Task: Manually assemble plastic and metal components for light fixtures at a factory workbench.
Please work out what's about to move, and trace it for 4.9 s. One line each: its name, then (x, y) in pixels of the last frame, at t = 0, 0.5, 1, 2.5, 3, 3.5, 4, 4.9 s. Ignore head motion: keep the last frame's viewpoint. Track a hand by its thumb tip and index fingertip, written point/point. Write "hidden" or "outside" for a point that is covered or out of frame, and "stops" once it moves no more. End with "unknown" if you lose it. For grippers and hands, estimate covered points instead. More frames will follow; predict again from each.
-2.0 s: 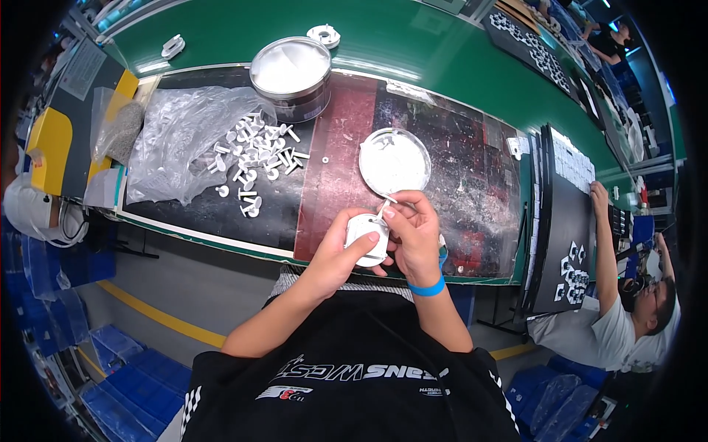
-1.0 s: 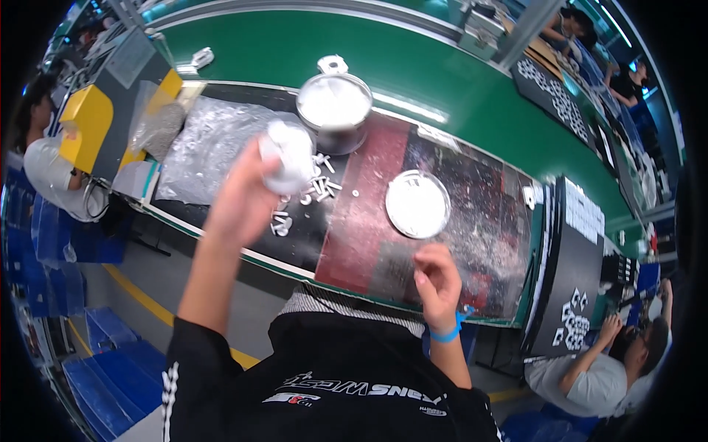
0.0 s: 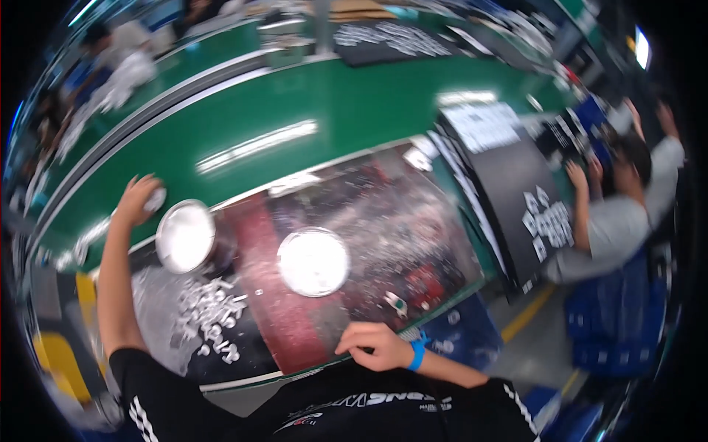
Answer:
round white plastic housing: (155, 200) (142, 296) (322, 345) (335, 331) (335, 334) (270, 389) (239, 399) (282, 366)
square metal plate with lens: hidden (545, 250) (480, 271) (340, 336) (339, 337) (279, 381) (250, 390) (288, 362)
small white plastic pin: hidden hidden hidden hidden hidden hidden (223, 341) (362, 315)
left hand: (149, 215)/(156, 186) (119, 293)/(136, 261) (313, 346)/(301, 311) (316, 326)/(329, 304) (315, 330)/(329, 311) (273, 381)/(270, 364) (243, 388)/(239, 375) (287, 361)/(279, 341)
right hand: (356, 349)/(344, 350) (541, 251)/(553, 243) (481, 286)/(489, 271) (351, 345)/(339, 330) (350, 350)/(337, 337) (264, 345)/(250, 340) (241, 343)/(226, 340) (377, 309)/(370, 304)

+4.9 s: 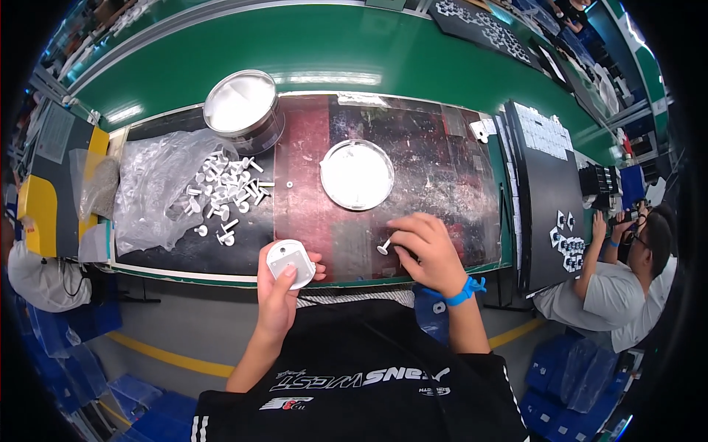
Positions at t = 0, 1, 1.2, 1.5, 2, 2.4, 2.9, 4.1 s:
round white plastic housing: (290, 264) (302, 265) (318, 259) (351, 253) (356, 255) (354, 261) (375, 108) (345, 56)
square metal plate with lens: (291, 269) (306, 269) (323, 261) (355, 253) (359, 255) (358, 260) (362, 114) hidden
small white plastic pin: (385, 245) (364, 184) (377, 190) (373, 214) (368, 217) (365, 238) (369, 88) hidden
left hand: (293, 265)/(289, 243) (309, 267)/(304, 247) (324, 258)/(318, 233) (358, 250)/(351, 222) (365, 251)/(360, 223) (364, 259)/(361, 229) (369, 110)/(366, 98) (371, 266)/(378, 251)
right hand: (401, 246)/(398, 235) (373, 186)/(375, 176) (382, 201)/(381, 181) (377, 218)/(378, 200) (374, 221)/(374, 204) (378, 234)/(368, 232) (432, 235)/(428, 230) (481, 106)/(489, 93)

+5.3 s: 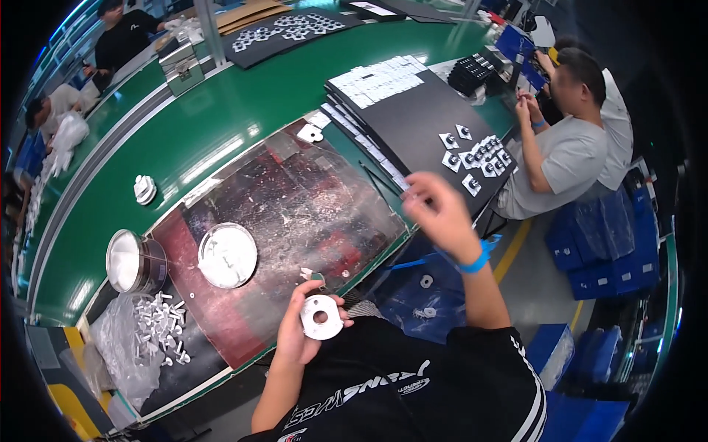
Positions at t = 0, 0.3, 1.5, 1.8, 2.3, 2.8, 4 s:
round white plastic housing: (321, 317) (311, 312) (270, 305) (268, 304) (288, 304) (285, 305) (275, 313)
square metal plate with lens: (451, 161) (459, 164) (286, 295) (282, 288) (273, 308) (272, 310) (260, 324)
left hand: (297, 294)/(318, 281) (300, 303)/(307, 285) (286, 302)/(258, 285) (287, 301)/(255, 286) (264, 299)/(274, 284) (263, 300)/(274, 284) (252, 313)/(265, 291)
right hand: (408, 215)/(405, 188) (457, 165)/(463, 157) (304, 306)/(285, 286) (297, 303)/(291, 254) (307, 306)/(266, 279) (305, 308)/(271, 287) (287, 326)/(266, 317)

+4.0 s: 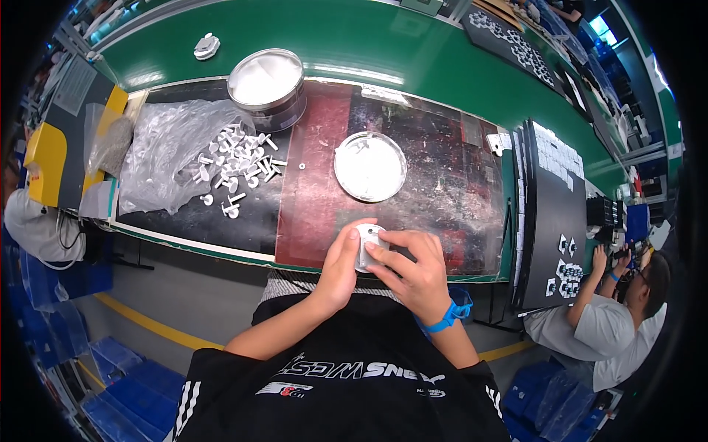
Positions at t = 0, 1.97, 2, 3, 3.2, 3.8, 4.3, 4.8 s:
round white plastic housing: (368, 248) (251, 255) (255, 254) (295, 247) (332, 235) (350, 234) stops
square metal plate with lens: (371, 252) (252, 258) (256, 258) (296, 251) (332, 238) (351, 237) stops
small white plastic pin: hidden (376, 172) (377, 172) (393, 182) (388, 192) (369, 204) (369, 203) (373, 212)
left hand: (351, 231)/(373, 223) (249, 254)/(248, 236) (255, 254)/(254, 236) (302, 249)/(298, 227) (340, 237)/(337, 214) (360, 234)/(356, 214) (360, 233)/(356, 216) (359, 234)/(357, 220)
right hand: (377, 269)/(374, 248) (382, 177)/(383, 165) (384, 176)/(385, 165) (392, 192)/(396, 171) (389, 198)/(395, 179) (374, 207)/(378, 193) (373, 207)/(378, 195) (373, 220)/(380, 207)

